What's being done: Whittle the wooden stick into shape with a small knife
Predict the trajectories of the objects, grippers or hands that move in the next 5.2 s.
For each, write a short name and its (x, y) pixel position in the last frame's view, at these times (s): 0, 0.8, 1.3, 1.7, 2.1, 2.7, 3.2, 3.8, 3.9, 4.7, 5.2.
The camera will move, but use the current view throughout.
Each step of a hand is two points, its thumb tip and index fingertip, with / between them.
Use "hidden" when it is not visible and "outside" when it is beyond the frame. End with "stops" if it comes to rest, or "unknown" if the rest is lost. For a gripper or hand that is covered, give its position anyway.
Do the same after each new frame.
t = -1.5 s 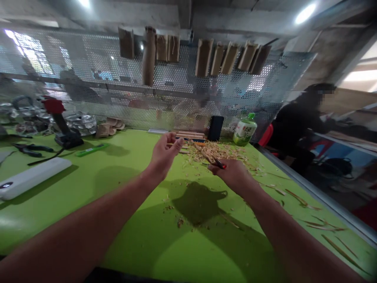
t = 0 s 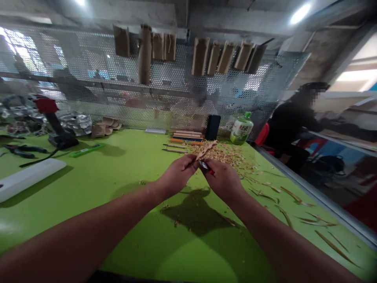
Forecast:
carved wooden stick: (202, 155) (202, 159) (198, 156) (196, 154) (195, 151) (202, 155) (203, 155) (203, 157) (203, 158) (197, 154) (201, 155)
left hand: (200, 162)/(203, 163) (205, 166)/(195, 169) (200, 163)/(193, 171) (197, 163)/(197, 170) (195, 160)/(198, 163) (200, 163)/(204, 163) (200, 163)/(204, 165) (205, 166)/(198, 171) (204, 165)/(198, 171) (198, 162)/(200, 167) (203, 166)/(203, 168)
right hand: (203, 167)/(199, 166) (201, 168)/(196, 166) (205, 166)/(201, 159) (207, 163)/(203, 155) (202, 162)/(201, 163) (203, 166)/(198, 161) (204, 166)/(200, 164) (204, 166)/(202, 166) (204, 165)/(202, 163) (204, 164)/(198, 159) (207, 166)/(201, 163)

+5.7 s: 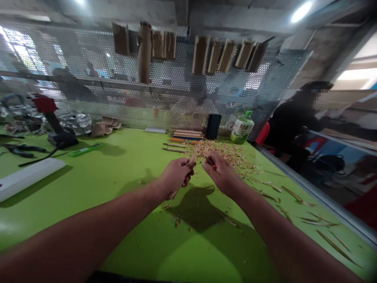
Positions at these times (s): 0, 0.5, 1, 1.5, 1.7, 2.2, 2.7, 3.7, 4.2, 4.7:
carved wooden stick: (193, 159) (194, 159) (195, 159) (194, 157) (195, 157) (197, 159) (198, 159) (197, 160) (197, 162) (199, 164)
left hand: (196, 162)/(193, 170) (195, 163)/(194, 172) (198, 166)/(197, 171) (196, 165)/(195, 170) (197, 165)/(195, 171) (199, 166)/(195, 175) (200, 168)/(196, 175) (200, 166)/(197, 173) (200, 169)/(197, 175) (202, 170)/(199, 178)
right hand: (205, 164)/(208, 166) (201, 165)/(207, 171) (202, 166)/(207, 167) (203, 162)/(209, 171) (204, 161)/(209, 169) (203, 163)/(208, 171) (204, 162)/(209, 170) (203, 161)/(207, 169) (201, 162)/(209, 173) (202, 163)/(211, 175)

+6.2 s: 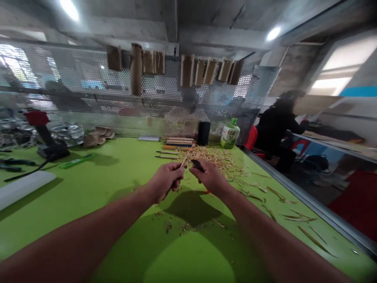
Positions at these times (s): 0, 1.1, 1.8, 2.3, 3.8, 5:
left hand: (187, 170)/(186, 173) (192, 169)/(193, 169) (194, 174)/(189, 171) (192, 171)/(186, 176) (185, 167)/(186, 171) (189, 170)/(186, 178)
right hand: (190, 169)/(194, 172) (189, 172)/(192, 175) (193, 173)/(194, 177) (191, 172)/(194, 176) (193, 167)/(192, 164) (193, 166)/(194, 170)

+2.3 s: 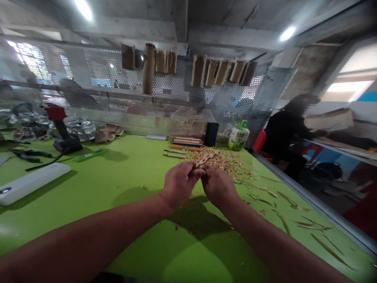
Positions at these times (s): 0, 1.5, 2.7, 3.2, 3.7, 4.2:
carved wooden stick: (200, 164) (193, 157) (197, 161) (197, 162) (196, 166) (198, 167)
red and black utility knife: (204, 171) (210, 166) (206, 164) (205, 164) (205, 167) (207, 167)
left hand: (203, 170)/(195, 175) (195, 166)/(196, 170) (199, 169)/(196, 177) stops
right hand: (200, 172)/(202, 176) (203, 166)/(201, 164) (203, 166)/(203, 170) (202, 165)/(205, 172) (199, 167)/(206, 177) (202, 167)/(209, 179)

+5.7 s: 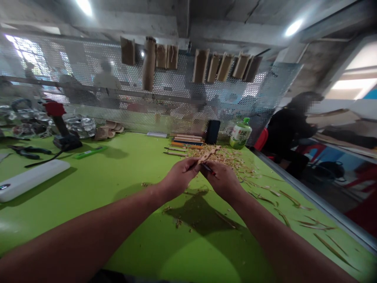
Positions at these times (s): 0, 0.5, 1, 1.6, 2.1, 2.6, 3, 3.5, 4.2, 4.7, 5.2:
carved wooden stick: (203, 159) (204, 159) (203, 161) (199, 159) (195, 160) (196, 154) (200, 155) (202, 158) (199, 162) stops
left hand: (204, 166)/(209, 164) (203, 166)/(207, 167) (206, 168)/(199, 172) (203, 165)/(204, 171) (199, 169)/(201, 170) (198, 165)/(199, 170) (203, 165)/(204, 163) (203, 170)/(203, 165) (204, 170)/(201, 167) (203, 169)/(202, 165) (201, 166)/(197, 174)
right hand: (199, 167)/(197, 167) (201, 168)/(200, 169) (201, 169)/(200, 169) (205, 166)/(205, 160) (205, 162)/(206, 159) (203, 167)/(204, 164) (201, 167)/(200, 170) (202, 169)/(202, 174) (203, 170)/(205, 177) (201, 166)/(202, 173) (208, 167)/(210, 168)

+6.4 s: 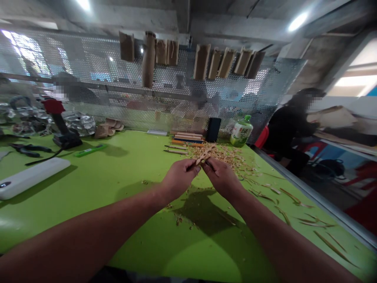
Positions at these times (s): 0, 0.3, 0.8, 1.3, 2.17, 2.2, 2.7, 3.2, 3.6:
carved wooden stick: (201, 159) (200, 162) (199, 163) (200, 166) (200, 166) (200, 166) (202, 167) (204, 168) (199, 155)
red and black utility knife: (210, 166) (209, 166) (209, 168) (210, 168) (209, 168) (210, 168) (211, 169) (213, 169) (211, 176)
right hand: (203, 165)/(203, 170) (202, 166)/(206, 173) (202, 167)/(206, 175) (202, 167)/(207, 175) (202, 167)/(206, 176) (202, 168)/(206, 176) (203, 170)/(210, 177) (202, 173)/(210, 178) (200, 177)/(209, 182)

